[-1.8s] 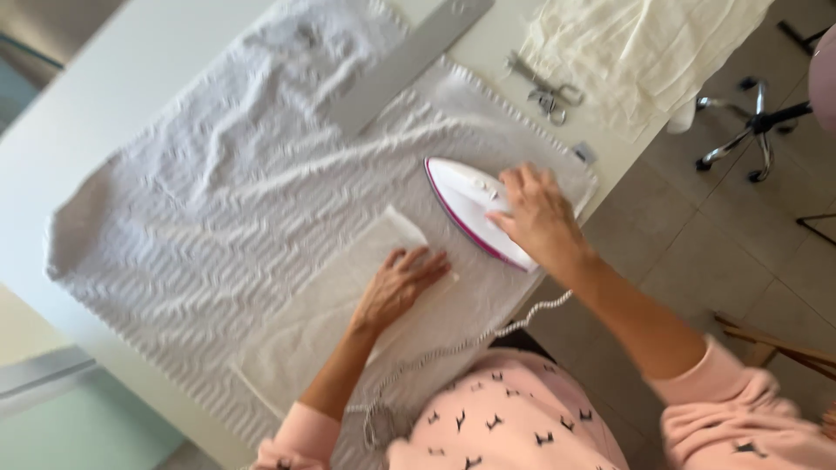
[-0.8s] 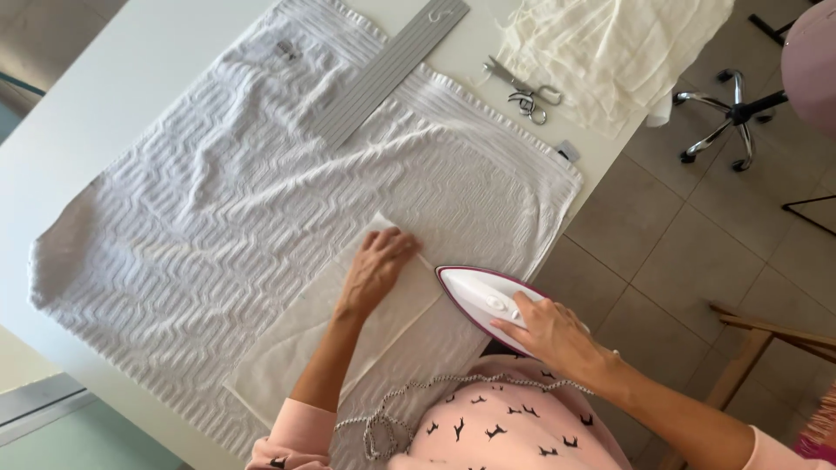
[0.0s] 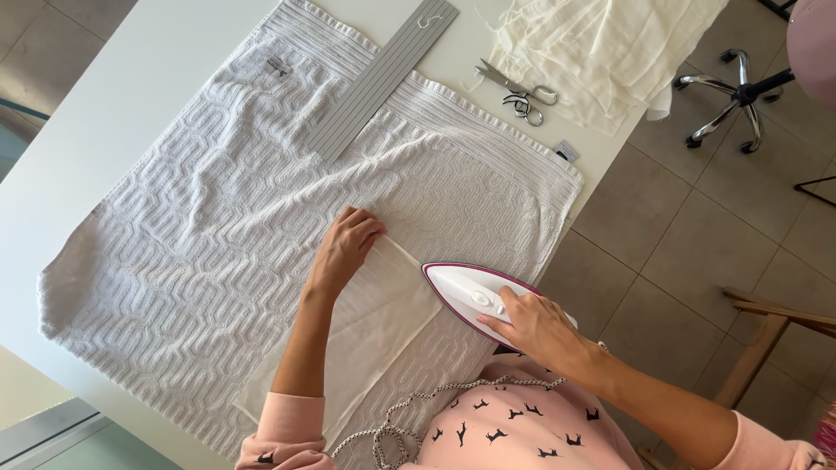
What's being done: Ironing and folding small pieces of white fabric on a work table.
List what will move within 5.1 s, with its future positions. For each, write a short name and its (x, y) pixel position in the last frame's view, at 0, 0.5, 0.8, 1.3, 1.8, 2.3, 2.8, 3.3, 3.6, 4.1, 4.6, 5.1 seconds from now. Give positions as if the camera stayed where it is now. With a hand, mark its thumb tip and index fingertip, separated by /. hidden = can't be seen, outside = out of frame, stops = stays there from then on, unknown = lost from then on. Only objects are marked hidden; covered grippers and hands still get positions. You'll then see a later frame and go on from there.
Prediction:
white and magenta iron: (486, 303) (466, 286) (445, 271) (436, 265) (449, 279) (473, 302) (445, 282) (422, 266) (413, 260) (423, 264) (422, 266) (450, 284)
small white fabric rectangle: (346, 333) (345, 332) (342, 331) (337, 351) stops
left hand: (381, 235)/(381, 233) (373, 231)/(380, 232) (372, 231)/(379, 230) (336, 245)/(350, 214) (381, 267)/(360, 231) (392, 264)/(377, 229) (379, 269)/(358, 233) (368, 271)/(334, 245) (376, 266)/(344, 238) stops
right hand: (483, 316)/(507, 311) (460, 299)/(486, 295) (436, 282)/(463, 276) (421, 271)/(451, 266) (442, 287)/(471, 281) (470, 312)/(498, 306) (437, 286)/(465, 280) (413, 265)/(442, 257) (406, 261)/(437, 253) (412, 261)/(447, 256) (408, 260)/(445, 255) (444, 283)/(477, 279)

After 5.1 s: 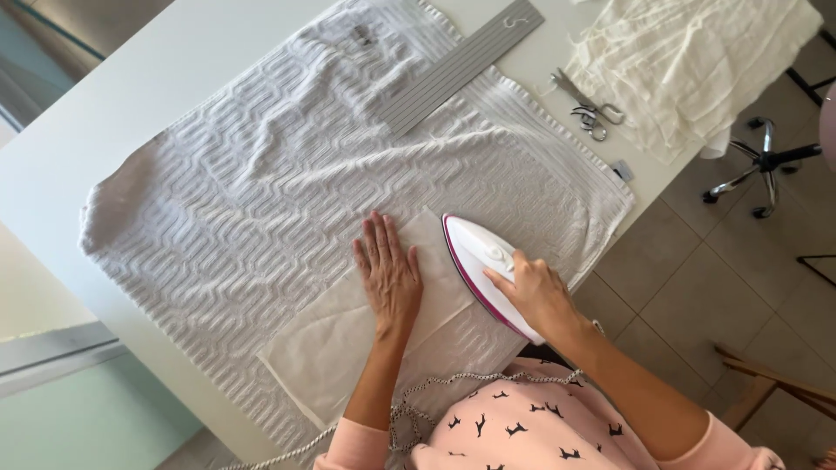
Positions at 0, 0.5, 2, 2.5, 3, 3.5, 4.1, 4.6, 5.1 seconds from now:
white and magenta iron: (491, 273) (521, 308) (543, 200) stops
left hand: (416, 247)/(391, 215) (444, 247)/(435, 213) outside/(316, 469) (481, 297)/(480, 295) (471, 288)/(469, 279) (472, 288)/(461, 275) (472, 288)/(468, 285) stops
right hand: (485, 271)/(513, 274) (513, 312)/(539, 313) (499, 289)/(489, 277) (494, 289)/(491, 285) (487, 280)/(488, 275) (486, 282)/(486, 276) (483, 279)/(486, 273) (484, 275)/(486, 272) (532, 182)/(555, 158)

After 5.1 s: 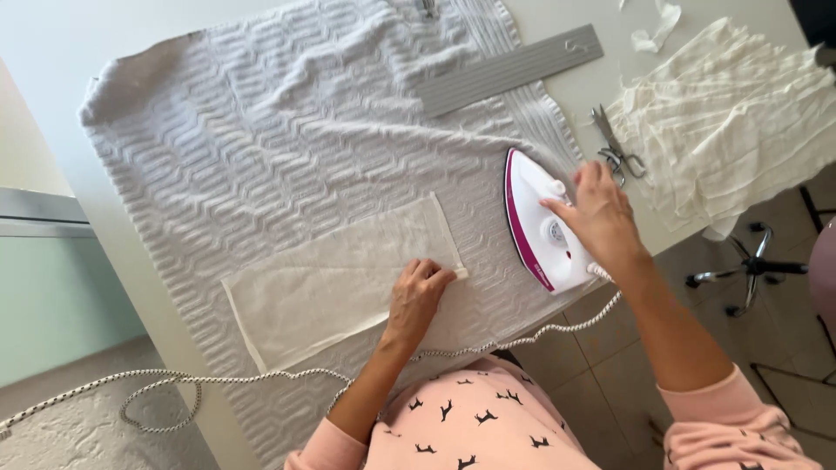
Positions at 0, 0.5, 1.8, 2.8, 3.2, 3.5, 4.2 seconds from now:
white and magenta iron: (549, 222) (533, 288) (500, 284) (465, 300) (454, 308) (446, 311) (446, 310)
left hand: (449, 277)/(451, 281) (451, 279)/(446, 262) (397, 315)/(395, 311) (373, 327)/(367, 324) (367, 319)/(362, 316) (355, 337)/(342, 328) outside
right hand: (544, 203)/(574, 189) (525, 303)/(547, 287) (490, 309)/(512, 288) (454, 323)/(476, 304) (445, 331)/(465, 310) (437, 337)/(458, 313) (441, 333)/(465, 308)

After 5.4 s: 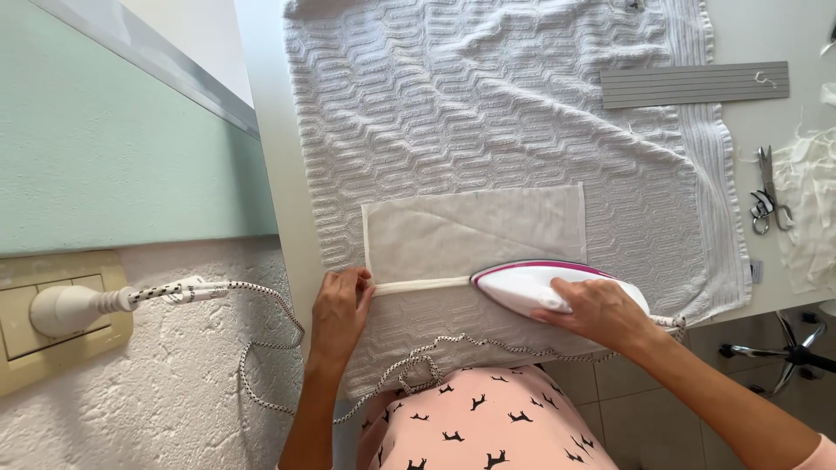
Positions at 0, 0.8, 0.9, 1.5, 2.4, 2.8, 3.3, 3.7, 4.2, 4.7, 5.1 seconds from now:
white and magenta iron: (555, 291) (516, 292) (517, 293) (533, 305) (554, 299) (534, 295) (521, 294) (512, 298) (507, 297) (497, 302) (476, 296)
left hand: (371, 291)/(366, 281) (419, 289)/(418, 280) (428, 289)/(421, 284) (422, 283)/(416, 282) (450, 282)/(440, 283) (439, 282)/(441, 276) (424, 287)/(424, 275) (418, 282)/(415, 267) (375, 317)/(369, 298) (378, 289)/(368, 293) (374, 286)/(364, 290)
right hand: (538, 312)/(558, 298) (497, 315)/(520, 300) (498, 315)/(520, 301) (510, 324)/(535, 316) (529, 321)/(553, 310) (509, 319)/(534, 307) (497, 316)/(522, 303) (488, 316)/(511, 304) (484, 320)/(517, 311) (478, 321)/(503, 305) (456, 317)/(479, 303)

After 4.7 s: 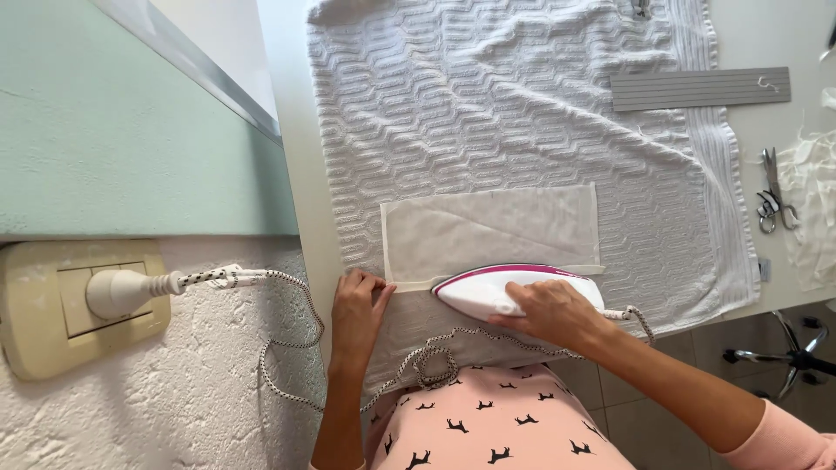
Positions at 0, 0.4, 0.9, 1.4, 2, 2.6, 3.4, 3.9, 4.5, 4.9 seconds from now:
white and magenta iron: (515, 294) (494, 289) (483, 292) (467, 290) (523, 303) (618, 311) (683, 290) stops
small white fabric rectangle: (491, 238) (491, 234) (491, 234) (489, 234) (488, 238) (479, 239) (479, 242) (476, 211) (445, 196) (445, 196)
left hand: (394, 287)/(383, 290) (389, 284)/(378, 289) (389, 289)/(379, 293) (373, 284)/(372, 278) (414, 288)/(402, 285) (407, 290)/(400, 279) (398, 229)/(377, 214) (408, 253)/(405, 249) (382, 337)/(376, 356) (393, 325)/(386, 303)
right hand: (493, 317)/(517, 301) (471, 312)/(493, 299) (459, 316)/(481, 300) (443, 312)/(464, 298) (500, 312)/(525, 303) (612, 305)/(634, 307) (577, 210)/(601, 199) (568, 103)/(573, 93) (504, 250)/(506, 246) (495, 319)/(495, 305)

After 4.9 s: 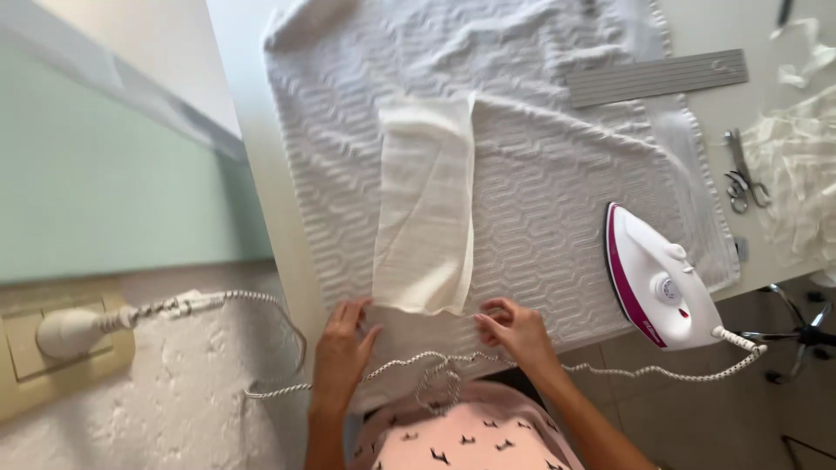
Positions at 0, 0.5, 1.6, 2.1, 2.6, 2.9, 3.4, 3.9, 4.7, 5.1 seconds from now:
small white fabric rectangle: (425, 205) (427, 206) (420, 214) (423, 212) (430, 218) (430, 221) (433, 220) (430, 221) (422, 215) (423, 212)
left hand: (378, 334)/(370, 312) (406, 327)/(403, 327) (517, 305)/(515, 294) (514, 316)/(510, 310) (528, 318)/(524, 313) (524, 315)/(522, 312) (515, 329)/(523, 321) (514, 331)/(528, 322) (519, 302)/(517, 301) (523, 310)/(517, 311)
right hand: (478, 321)/(478, 307) (485, 316)/(494, 320) (511, 316)/(520, 315) (517, 317)/(524, 312) (537, 317)/(537, 308) (531, 316)/(535, 310) (530, 313)/(530, 311) (523, 311)/(528, 305) (508, 318)/(518, 317) (507, 320)/(512, 317)

